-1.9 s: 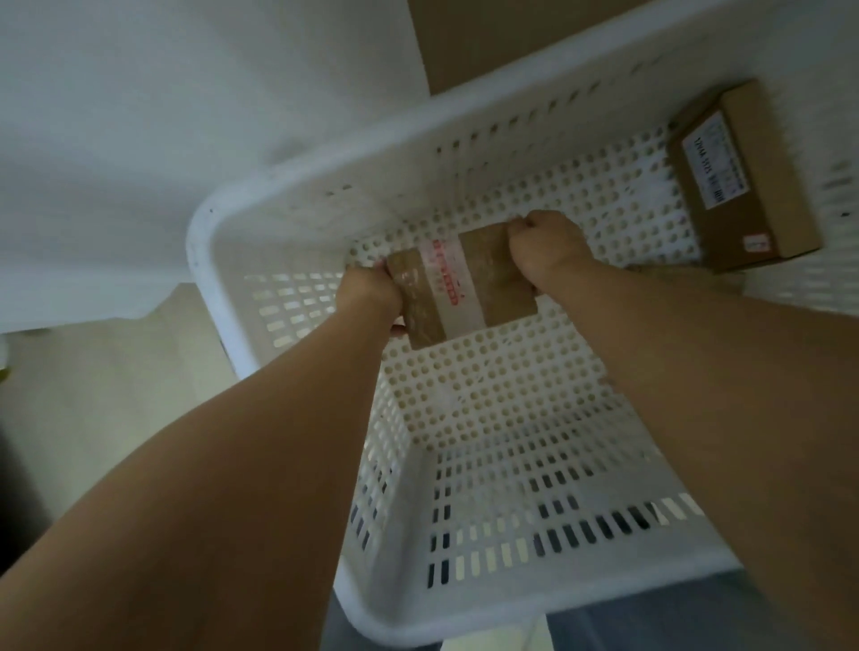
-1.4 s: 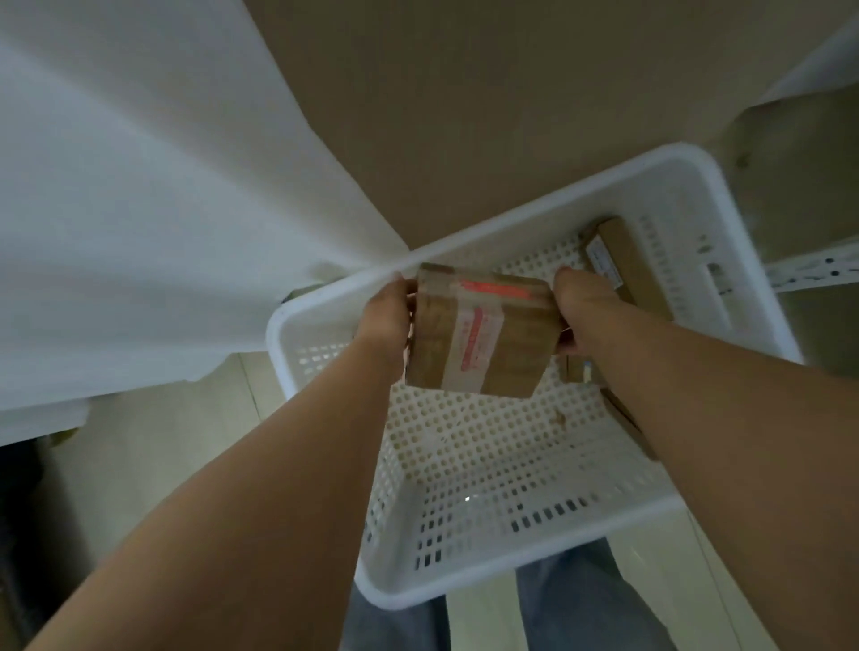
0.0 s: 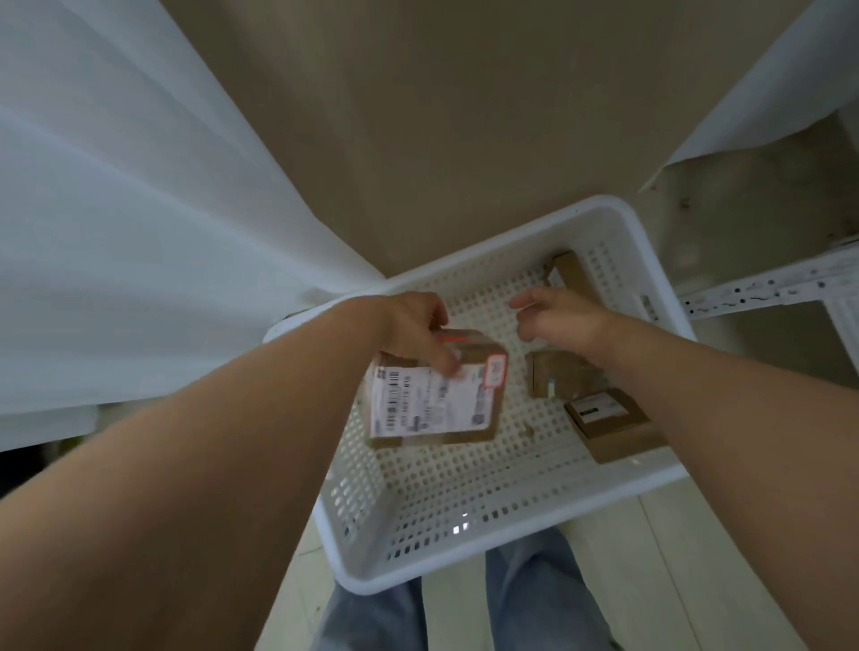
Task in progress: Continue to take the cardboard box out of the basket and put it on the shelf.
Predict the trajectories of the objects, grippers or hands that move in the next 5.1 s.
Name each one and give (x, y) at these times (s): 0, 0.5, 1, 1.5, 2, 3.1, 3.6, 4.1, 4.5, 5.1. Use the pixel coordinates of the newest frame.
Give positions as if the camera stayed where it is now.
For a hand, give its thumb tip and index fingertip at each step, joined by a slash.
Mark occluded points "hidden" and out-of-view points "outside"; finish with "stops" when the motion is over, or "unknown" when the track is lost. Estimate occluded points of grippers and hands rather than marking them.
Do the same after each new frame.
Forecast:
taped cardboard box labeled 3-2-9: (435, 392) (482, 329) (493, 288) (545, 268) hidden hidden hidden hidden hidden hidden
left hand: (457, 374)/(448, 330) (488, 289)/(451, 227) (461, 242)/(469, 252) (499, 204)/(519, 234) unknown
right hand: (510, 337)/(503, 307) (497, 351)/(505, 333) (549, 256)/(516, 291) (614, 185)/(575, 210) unknown

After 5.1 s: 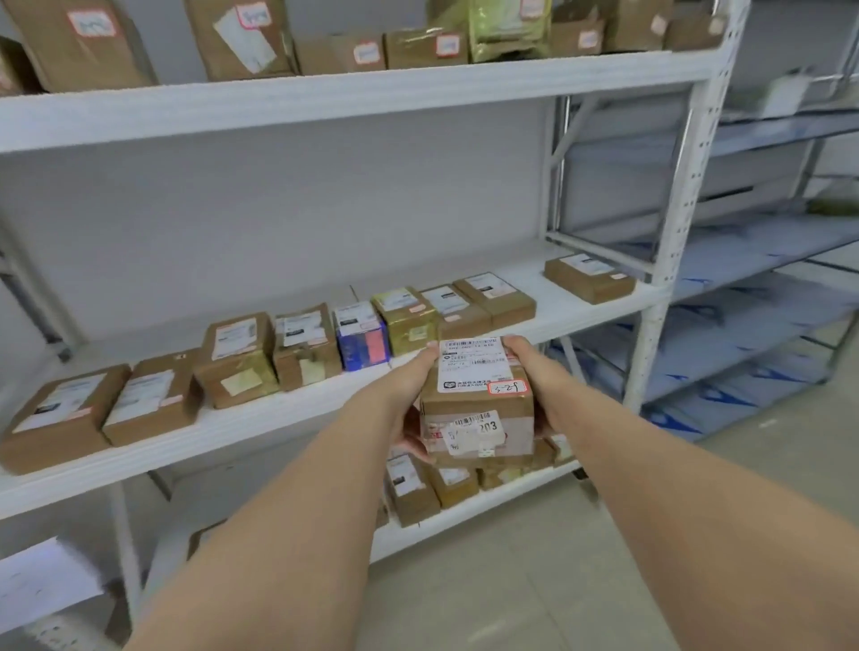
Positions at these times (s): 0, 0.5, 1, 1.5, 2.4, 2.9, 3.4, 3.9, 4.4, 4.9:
taped cardboard box labeled 3-2-9: (476, 399) (625, 322) (584, 262) (557, 258) (551, 277) (553, 281) hidden hidden hidden hidden
left hand: (441, 340)/(456, 390) (604, 275)/(603, 320) (574, 235)/(571, 259) (546, 236)/(542, 260) (498, 297)/(493, 298) (486, 265)/(481, 267) (400, 251)/(396, 258) (93, 407)/(90, 410) outside outside
right hand: (501, 335)/(485, 378) (644, 278)/(626, 311) (615, 236)/(599, 264) (614, 230)/(609, 242) (543, 269)/(557, 270) (518, 241)/(518, 241) (432, 237)/(436, 246) (172, 358)/(197, 368) outside outside

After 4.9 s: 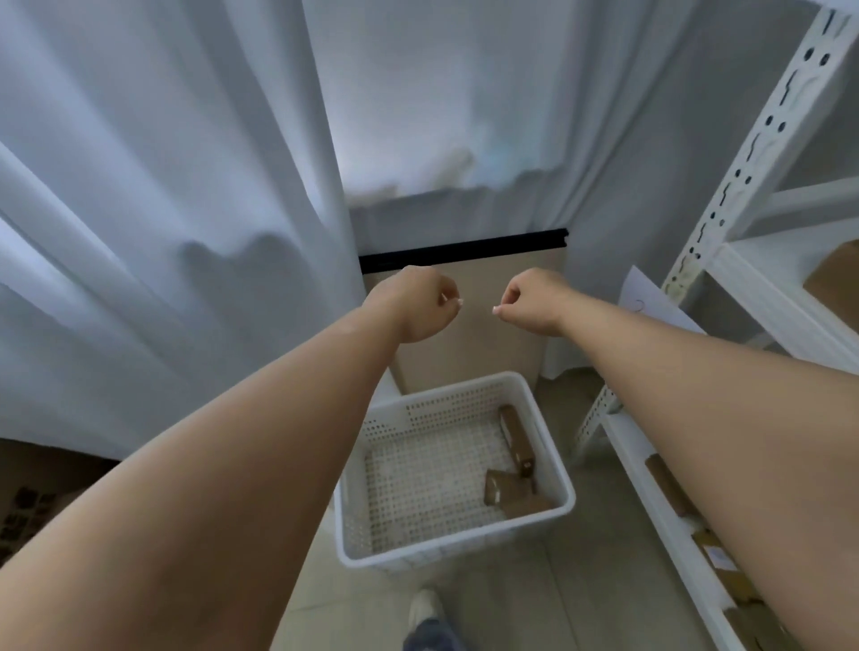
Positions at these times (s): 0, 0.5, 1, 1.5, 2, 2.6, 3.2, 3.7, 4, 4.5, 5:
flat cardboard box labeled 3-1-10: (515, 439) (515, 439) (515, 439) (515, 439) (513, 432) (479, 457) (451, 420) (430, 370) (428, 360) (504, 296) (606, 144)
left hand: (458, 297)/(458, 299) (461, 335)/(459, 309) (472, 407)/(470, 402) (478, 447)/(466, 427) (477, 457)/(465, 441) (465, 451)/(454, 441) (426, 390)/(432, 404) (399, 352)/(408, 365) (398, 341)/(407, 353) (470, 257)/(472, 281) (561, 72)/(548, 130)
right hand: (491, 304)/(501, 314) (483, 351)/(490, 359) (519, 422)/(527, 423) (508, 456)/(514, 456) (513, 452)/(526, 442) (499, 462)/(499, 461) (481, 400)/(476, 408) (444, 337)/(437, 359) (437, 332)/(435, 354) (520, 261)/(510, 289) (664, 71)/(625, 145)

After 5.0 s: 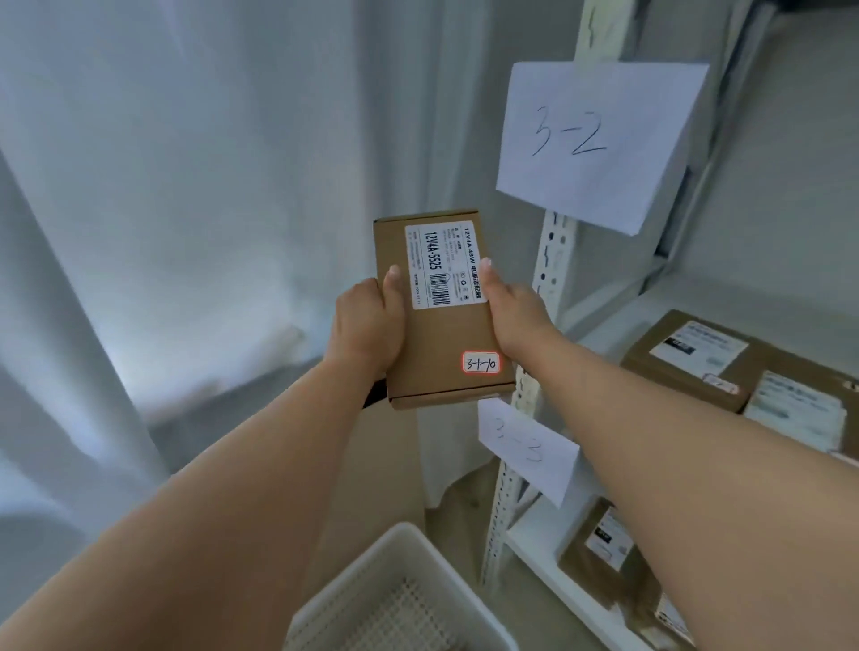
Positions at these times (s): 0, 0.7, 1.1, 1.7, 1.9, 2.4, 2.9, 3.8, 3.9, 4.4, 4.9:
flat cardboard box labeled 3-1-10: (442, 307) (789, 331) outside hidden hidden hidden hidden hidden hidden hidden hidden
left hand: (393, 265)/(395, 313) (749, 149)/(736, 291) unknown
right hand: (481, 259)/(464, 312) outside unknown

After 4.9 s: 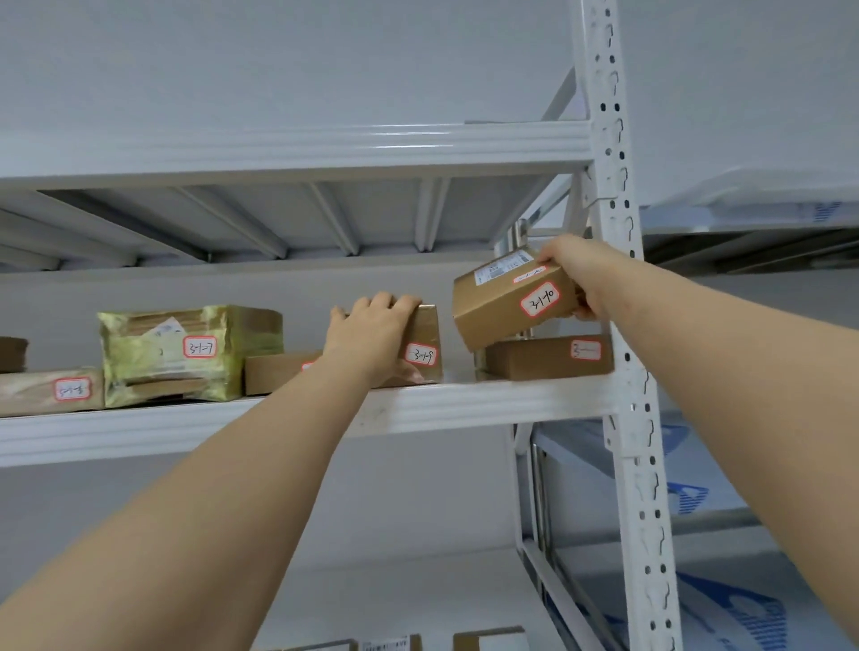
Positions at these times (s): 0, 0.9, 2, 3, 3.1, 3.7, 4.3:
flat cardboard box labeled 3-1-10: (515, 298) (431, 365) hidden hidden hidden hidden hidden
cardboard box labeled 3-1-9: (405, 346) (339, 352) hidden hidden hidden hidden hidden
left hand: (422, 373)/(416, 296) (357, 382)/(352, 298) unknown
right hand: (541, 256)/(545, 269) (440, 304)/(458, 306) unknown

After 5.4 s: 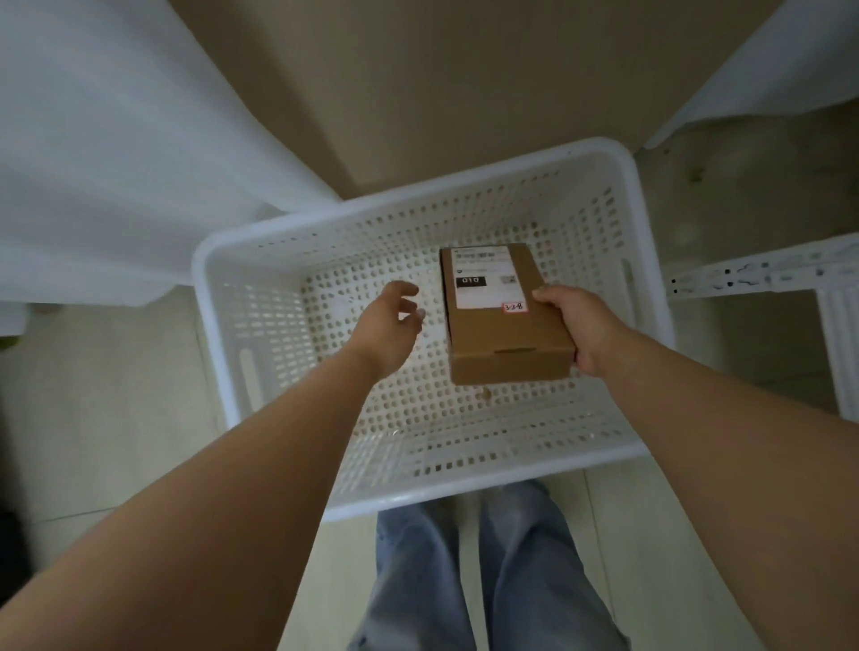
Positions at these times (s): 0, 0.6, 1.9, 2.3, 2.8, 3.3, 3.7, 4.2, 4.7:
flat cardboard box labeled 3-3-8: (503, 313) (465, 301) outside outside outside outside outside outside outside
left hand: (418, 307)/(420, 287) (399, 280)/(419, 280) unknown
right hand: (532, 298)/(519, 298) (504, 269)/(501, 305) unknown

